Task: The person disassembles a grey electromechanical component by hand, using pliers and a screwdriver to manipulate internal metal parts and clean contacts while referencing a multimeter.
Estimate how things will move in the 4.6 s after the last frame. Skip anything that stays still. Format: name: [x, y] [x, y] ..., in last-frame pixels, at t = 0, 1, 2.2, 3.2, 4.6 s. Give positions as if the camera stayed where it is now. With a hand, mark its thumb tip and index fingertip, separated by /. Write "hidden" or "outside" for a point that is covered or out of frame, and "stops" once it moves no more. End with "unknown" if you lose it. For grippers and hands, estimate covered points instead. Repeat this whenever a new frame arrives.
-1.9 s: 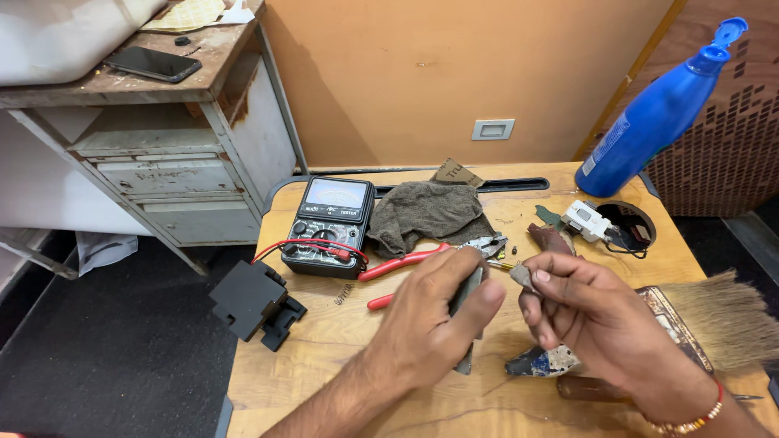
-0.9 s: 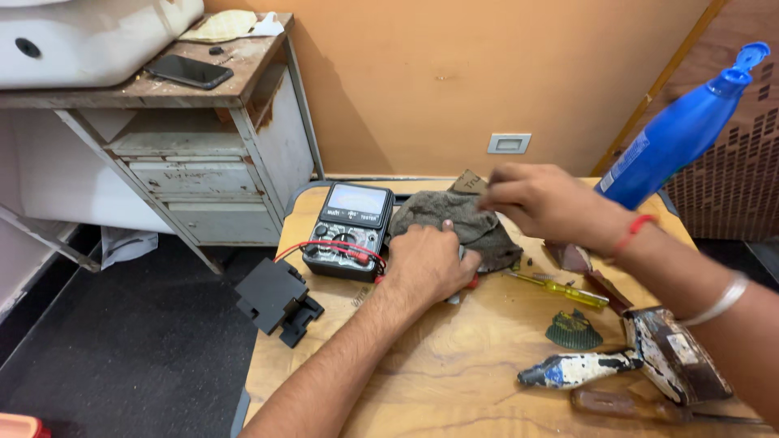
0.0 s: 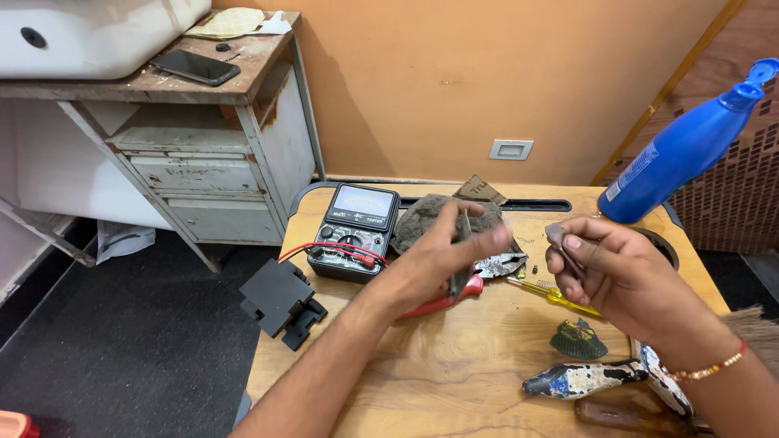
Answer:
grey metal plate: [463, 253] [521, 325] [513, 305] [513, 328] [526, 346]
left hand: [503, 237]/[479, 212] [533, 357]/[542, 287] [563, 334]/[511, 255] [527, 359]/[519, 284] [535, 372]/[530, 287]
right hand: [573, 241]/[557, 240] [551, 354]/[535, 325] [630, 309]/[613, 282] [557, 345]/[543, 322] [557, 356]/[555, 339]

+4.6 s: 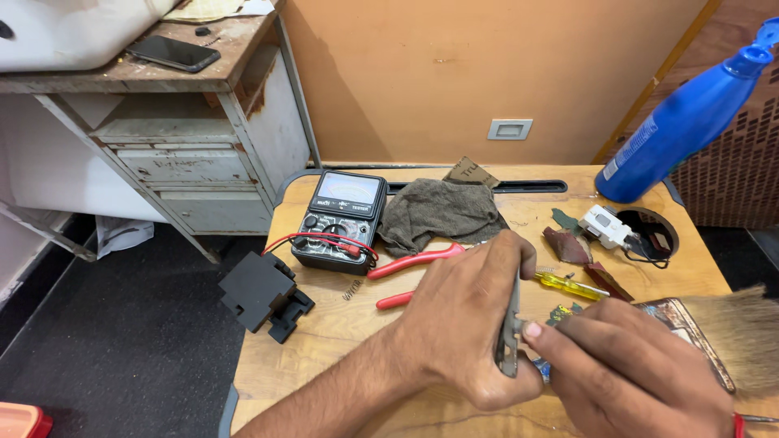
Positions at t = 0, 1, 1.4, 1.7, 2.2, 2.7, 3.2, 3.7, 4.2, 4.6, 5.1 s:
grey metal plate: [510, 326] [503, 306] [505, 305] [505, 301] [511, 325] [518, 342] [516, 347] [514, 349] [515, 352] [514, 350] [515, 357]
small folded reddish-brown sandpaper piece: hidden [578, 283] [574, 276] [573, 282] [530, 332] [514, 343] [537, 350] [542, 357] [529, 351] stops
left hand: [519, 352]/[513, 266] [543, 338]/[504, 254] [543, 333]/[503, 249] [537, 330]/[500, 252] [522, 352]/[516, 269] [533, 380]/[525, 289] [532, 383]/[527, 293] [527, 383]/[523, 276] [531, 387]/[527, 290] [534, 387]/[528, 291] [530, 393]/[528, 296]
right hand: [542, 335]/[537, 319] [611, 306]/[600, 288] [611, 297]/[590, 277] [609, 286]/[587, 276] [547, 329]/[545, 317] [542, 346]/[553, 332] [554, 353]/[568, 351] [558, 353]/[557, 327] [546, 358]/[568, 360] [552, 360]/[573, 367] [536, 364]/[572, 365]

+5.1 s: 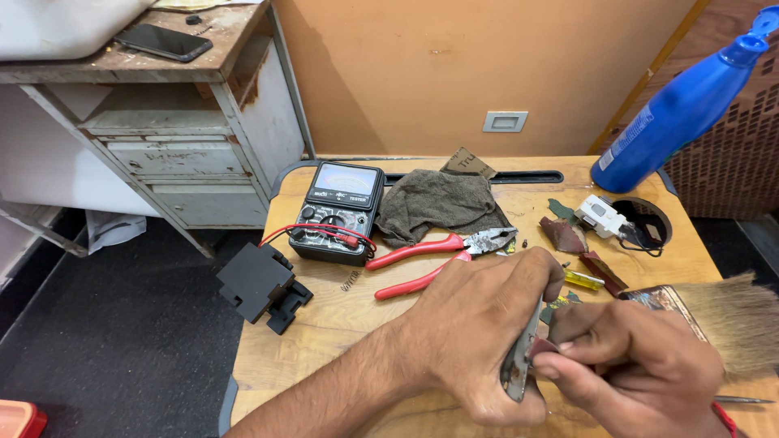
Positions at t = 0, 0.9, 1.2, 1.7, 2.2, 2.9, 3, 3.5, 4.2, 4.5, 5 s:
small folded reddish-brown sandpaper piece: [540, 349] [526, 350] [542, 359] [539, 359] [511, 346] [531, 360] [507, 337] [510, 340] [522, 349] [530, 354] [541, 363]
left hand: [537, 389]/[536, 293] [538, 394]/[548, 299] [538, 397]/[548, 306] [532, 396]/[547, 305] [528, 394]/[541, 303] [523, 394]/[541, 297] [522, 383]/[538, 287] [515, 383]/[539, 286] [519, 384]/[535, 291] [513, 382]/[531, 296] [522, 388]/[539, 304]
right hand: [542, 361]/[579, 362] [539, 358]/[555, 376] [550, 364]/[560, 392] [543, 361]/[551, 384] [522, 350]/[537, 369] [538, 354]/[541, 378] [514, 340]/[527, 363] [519, 351]/[524, 370] [520, 341]/[532, 365] [530, 347]/[527, 373] [552, 362]/[525, 381]

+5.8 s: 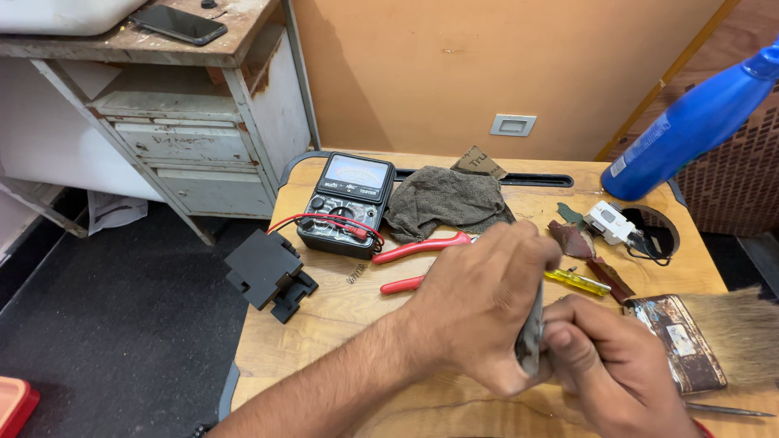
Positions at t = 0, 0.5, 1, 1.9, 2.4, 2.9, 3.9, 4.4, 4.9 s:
grey metal plate: [531, 328] [533, 311] [531, 303] [553, 316] [552, 315] [551, 310] [546, 303] [547, 305] [543, 297]
small folded reddish-brown sandpaper piece: hidden hidden [580, 313] [568, 304] [561, 299] hidden hidden hidden hidden
left hand: [548, 345]/[540, 263] [551, 331]/[540, 241] [550, 349]/[524, 247] [551, 330]/[548, 260] [567, 339]/[541, 262] [555, 339]/[533, 256] [547, 317]/[528, 253] [547, 316]/[529, 254] [545, 307]/[525, 247]
right hand: [554, 335]/[542, 340] [565, 283]/[544, 306] [585, 281]/[562, 277] [571, 298]/[589, 281] [576, 308]/[596, 296] [576, 299]/[592, 293] [571, 299]/[599, 304] [563, 293]/[595, 298] [567, 292]/[593, 302]

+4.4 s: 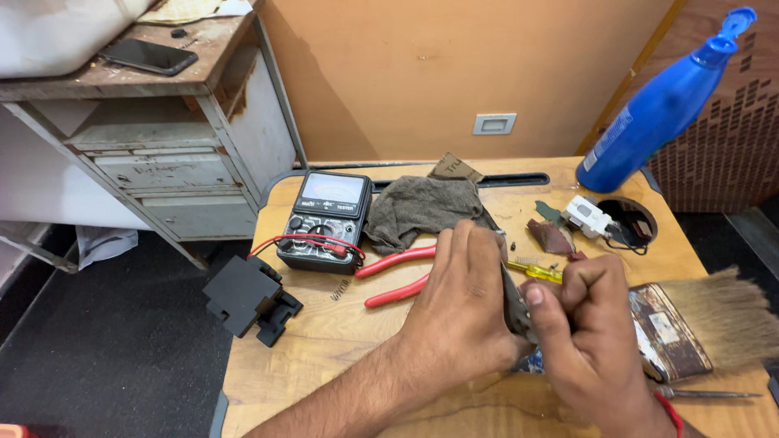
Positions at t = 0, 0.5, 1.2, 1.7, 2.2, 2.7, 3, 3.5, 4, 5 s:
grey metal plate: [516, 304] [511, 297] [509, 303] [507, 302] [509, 301] [508, 305] [512, 307] [509, 308] [506, 306] [498, 296]
left hand: [518, 315]/[494, 255] [515, 306]/[489, 249] [510, 307]/[487, 252] [518, 307]/[488, 251] [528, 328]/[489, 250] [539, 329]/[493, 248] [528, 319]/[499, 254] [524, 314]/[491, 250] [513, 316]/[485, 251] [517, 315]/[482, 245]
right hand: [532, 290]/[562, 293] [536, 289]/[560, 297] [534, 287]/[556, 294] [530, 284]/[556, 296] [555, 283]/[576, 276] [547, 308]/[528, 302] [537, 311]/[533, 316] [535, 302]/[524, 315] [521, 292]/[514, 311] [512, 283]/[509, 308]

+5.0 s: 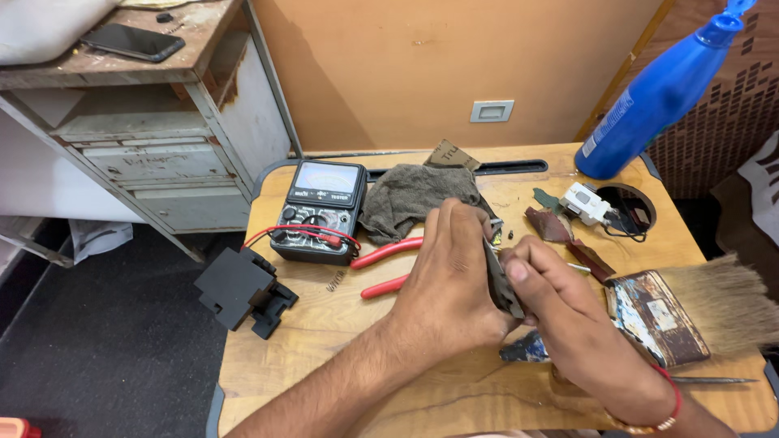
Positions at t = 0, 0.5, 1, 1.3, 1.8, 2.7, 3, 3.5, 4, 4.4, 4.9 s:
grey metal plate: [500, 282] [506, 282] [515, 296] [507, 290] [513, 295] [504, 286] [510, 293] [507, 292] [511, 300] [479, 273] [497, 298]
small folded reddish-brown sandpaper piece: hidden hidden hidden hidden hidden [525, 288] [535, 280] [553, 266] [529, 298] [589, 274] [570, 271]
left hand: [520, 301]/[485, 230] [507, 290]/[486, 233] [509, 292]/[501, 241] [507, 289]/[491, 236] [505, 301]/[495, 241] [530, 303]/[487, 228] [512, 291]/[493, 232] [533, 309]/[506, 236] [540, 322]/[506, 253] [501, 350]/[528, 234] [468, 283]/[554, 287]
right hand: [515, 269]/[512, 294] [520, 268]/[516, 292] [520, 265]/[513, 292] [519, 270]/[511, 293] [517, 262]/[505, 288] [533, 289]/[543, 310] [527, 280]/[523, 299] [554, 229]/[556, 273] [542, 299]/[542, 315] [609, 232]/[583, 265] [588, 261]/[569, 233]

